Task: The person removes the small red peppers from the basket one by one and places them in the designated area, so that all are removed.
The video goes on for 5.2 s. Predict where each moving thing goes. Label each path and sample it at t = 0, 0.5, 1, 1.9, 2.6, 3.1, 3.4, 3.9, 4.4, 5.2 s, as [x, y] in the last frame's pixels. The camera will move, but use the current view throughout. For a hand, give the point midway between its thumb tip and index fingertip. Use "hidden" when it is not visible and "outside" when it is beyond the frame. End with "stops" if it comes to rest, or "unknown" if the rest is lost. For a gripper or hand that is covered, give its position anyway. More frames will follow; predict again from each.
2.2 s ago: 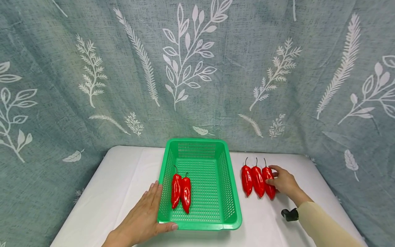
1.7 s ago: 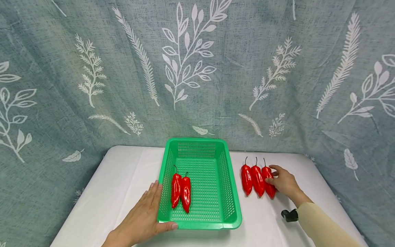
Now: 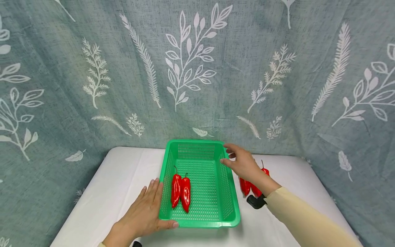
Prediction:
small red pepper: [185, 193] [185, 193] [185, 193] [184, 194] [187, 187] [187, 181] [188, 178] [193, 174] [199, 171] [218, 168]
right hand: [226, 152] [195, 167] [189, 177] [187, 180] [188, 177] [189, 170] [191, 168] [195, 164] [202, 160] [220, 157]

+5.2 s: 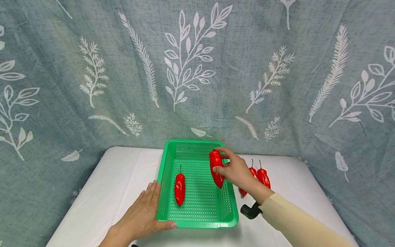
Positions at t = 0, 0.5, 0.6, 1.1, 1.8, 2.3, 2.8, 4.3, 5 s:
small red pepper: [217, 168] [230, 166] [231, 166] [242, 166] [260, 169] [271, 168] [277, 169] [278, 174] [276, 177]
right hand: [218, 157] [230, 155] [232, 155] [241, 154] [258, 157] [268, 159] [274, 159] [277, 168] [275, 171]

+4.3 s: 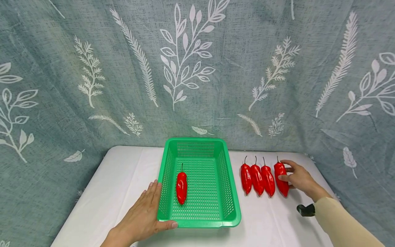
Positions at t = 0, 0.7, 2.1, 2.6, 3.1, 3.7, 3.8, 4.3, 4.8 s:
small red pepper: [281, 178] [279, 181] [278, 188] stops
right hand: [282, 167] [280, 170] [276, 166] [264, 162] [246, 159] [217, 158] [211, 159] [193, 167] [188, 174]

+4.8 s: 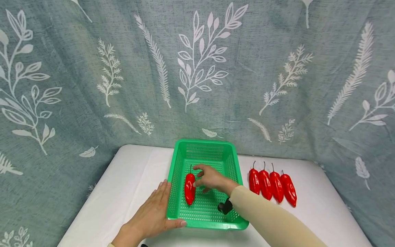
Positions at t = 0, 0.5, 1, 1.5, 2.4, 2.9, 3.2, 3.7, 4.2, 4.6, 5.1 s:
small red pepper: [189, 189] [189, 188] [186, 188] [186, 185] [195, 178] [202, 175] [206, 175] [211, 174] [217, 171] [226, 169] [240, 169]
right hand: [197, 175] [194, 180] [190, 179] [188, 177] [197, 168] [203, 165] [208, 165] [213, 162] [218, 160] [227, 158] [240, 157]

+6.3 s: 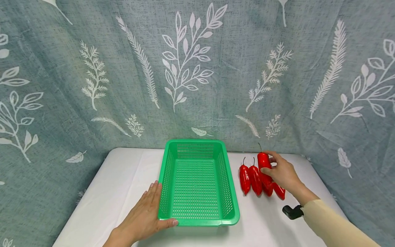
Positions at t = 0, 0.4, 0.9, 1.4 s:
small red pepper: [265, 170] [278, 172] [290, 177] [289, 182]
right hand: [265, 160] [279, 162] [292, 168] [290, 173]

